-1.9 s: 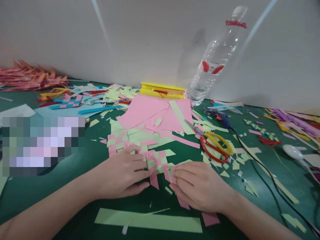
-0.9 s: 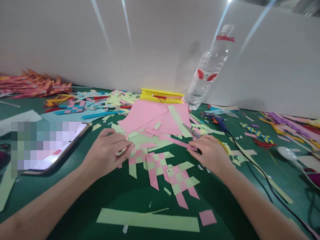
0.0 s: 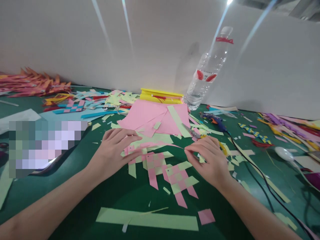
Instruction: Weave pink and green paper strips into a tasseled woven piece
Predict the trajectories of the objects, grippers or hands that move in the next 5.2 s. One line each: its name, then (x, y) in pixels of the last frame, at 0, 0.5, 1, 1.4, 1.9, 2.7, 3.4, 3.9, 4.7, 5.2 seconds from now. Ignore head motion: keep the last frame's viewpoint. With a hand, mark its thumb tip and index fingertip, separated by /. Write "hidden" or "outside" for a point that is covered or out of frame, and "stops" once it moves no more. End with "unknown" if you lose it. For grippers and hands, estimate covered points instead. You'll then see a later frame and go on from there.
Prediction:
pink and green woven paper piece: (155, 164) (155, 164) (155, 164) (155, 164) (155, 164) (155, 164) (155, 164) (155, 164) (157, 157) (157, 157)
long pink paper strip: (162, 145) (168, 143) (178, 149) (167, 163) (165, 172) (164, 158) (144, 127) (141, 123) (143, 126) (146, 129)
left hand: (140, 150)/(140, 142) (146, 156)/(150, 148) (147, 158)/(152, 151) (147, 172)/(165, 172) (150, 180)/(162, 175) (138, 172)/(150, 173) (130, 146)/(136, 143) (128, 140)/(137, 138) (128, 140)/(137, 137) (130, 142)/(141, 141)
right hand: (188, 150)/(187, 153) (194, 149)/(192, 154) (205, 145)/(202, 146) (184, 163)/(181, 166) (175, 172)/(172, 174) (169, 172)/(164, 168) (193, 141)/(191, 134) (195, 142)/(194, 155) (186, 155)/(187, 152) (167, 160)/(169, 157)

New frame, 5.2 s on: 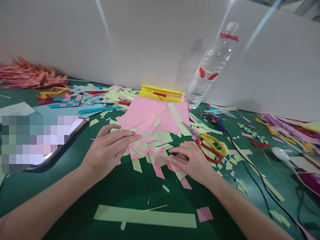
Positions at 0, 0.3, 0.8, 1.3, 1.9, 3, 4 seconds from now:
pink and green woven paper piece: (157, 155) (156, 155) (157, 155) (156, 156) (156, 156) (157, 160) (158, 162)
long pink paper strip: (146, 127) (148, 127) (149, 129) (159, 152) (186, 124) (180, 128) (180, 128)
left hand: (129, 139)/(141, 138) (129, 141)/(141, 139) (130, 142)/(142, 142) (149, 164)/(154, 166) (134, 141)/(140, 132) (151, 170)/(156, 160) (149, 159)/(151, 158)
right hand: (167, 158)/(169, 155) (170, 154)/(170, 159) (188, 140)/(187, 146) (169, 164)/(162, 160) (200, 133)/(200, 134) (175, 166)/(169, 163) (198, 148)/(187, 138)

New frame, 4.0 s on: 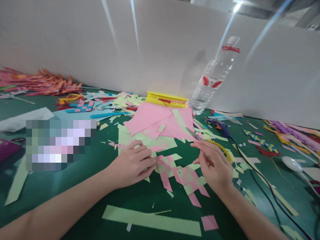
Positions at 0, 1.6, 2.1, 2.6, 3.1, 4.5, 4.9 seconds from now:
frayed red tassel: (131, 109) (128, 103) (131, 98) (168, 117) (199, 150) (210, 156) (214, 152)
slim red tassel: hidden hidden hidden hidden hidden (188, 160) (188, 151)
left hand: (155, 163)/(157, 162) (122, 99)/(123, 88) (132, 94)/(128, 81) (166, 110)/(170, 108) (196, 139)/(201, 140) (197, 146)/(200, 148) (199, 136)/(200, 149)
right hand: (202, 153)/(191, 144) (199, 149)/(195, 139) (198, 150)/(194, 139) (197, 150)/(193, 139) (190, 155)/(186, 153) (204, 153)/(196, 145) (204, 149)/(199, 148)

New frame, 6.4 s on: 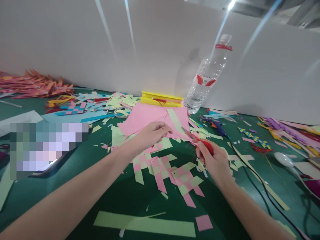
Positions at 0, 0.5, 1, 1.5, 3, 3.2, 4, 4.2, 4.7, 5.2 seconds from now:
frayed red tassel: (206, 146) (198, 149) (180, 161) (177, 113) (178, 115) stops
slim red tassel: (149, 144) (144, 151) (146, 162) (144, 162) (142, 162) (134, 153) (144, 148) (147, 153) (156, 167) (198, 153)
left hand: (170, 128)/(170, 136) (156, 150)/(155, 153) (152, 160)/(153, 162) (151, 159)/(149, 163) (154, 160)/(154, 163) (147, 151)/(148, 153) (146, 151)/(147, 139) (150, 154)/(147, 138) (156, 172)/(159, 147) (152, 165)/(159, 164)
right hand: (198, 140)/(196, 150) (190, 148)/(188, 145) (171, 161)/(168, 161) (171, 113)/(175, 104) (169, 158)/(171, 161) (176, 143)/(178, 148) (185, 136)/(178, 133) (171, 147)/(164, 145) (163, 161)/(159, 165) (190, 151)/(189, 151)

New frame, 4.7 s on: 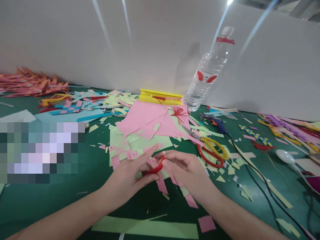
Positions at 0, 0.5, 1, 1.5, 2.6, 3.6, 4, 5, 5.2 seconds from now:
slim red tassel: (157, 167) (199, 152) (197, 151) (196, 153) (182, 150) (181, 150) (181, 149) (168, 115) (168, 115)
thin red string loop: hidden hidden hidden hidden hidden hidden (113, 79) (156, 131) (158, 145)
left hand: (156, 173)/(159, 146) (152, 165)/(159, 164) (146, 156)/(151, 155) (143, 148)/(150, 147) unknown
right hand: (163, 161)/(160, 166) (191, 150)/(190, 150) (190, 148)/(186, 147) (189, 150)/(188, 148) (187, 147)/(186, 153) unknown

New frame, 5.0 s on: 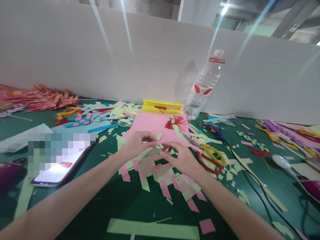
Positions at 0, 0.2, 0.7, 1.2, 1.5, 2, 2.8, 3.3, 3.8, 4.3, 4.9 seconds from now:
pink and green woven paper piece: (160, 172) (160, 172) (160, 172) (160, 172) (160, 172) (160, 172) (160, 173) (162, 179) (164, 144) (166, 173) (166, 173)
thin red string loop: (159, 142) (162, 155) (161, 165) (162, 162) (163, 171) hidden hidden hidden hidden (125, 146) (125, 146)
left hand: (160, 144)/(157, 145) (163, 153)/(160, 154) (159, 162)/(155, 161) (158, 164)/(156, 163) (160, 170)/(160, 171) (120, 141)/(124, 139) (128, 158)/(128, 149) (127, 157)/(129, 147) (130, 147)/(129, 140) (124, 175)/(133, 169) (132, 173)/(137, 167)
right hand: (160, 153)/(160, 147) (164, 158)/(164, 162) (163, 170)/(161, 167) (168, 168)/(166, 158) (168, 171)/(165, 172) (176, 163)/(171, 164) (174, 174)/(172, 160) (175, 172)/(178, 172) (199, 149)/(198, 153) (198, 198)/(197, 191) (210, 137)/(208, 135)

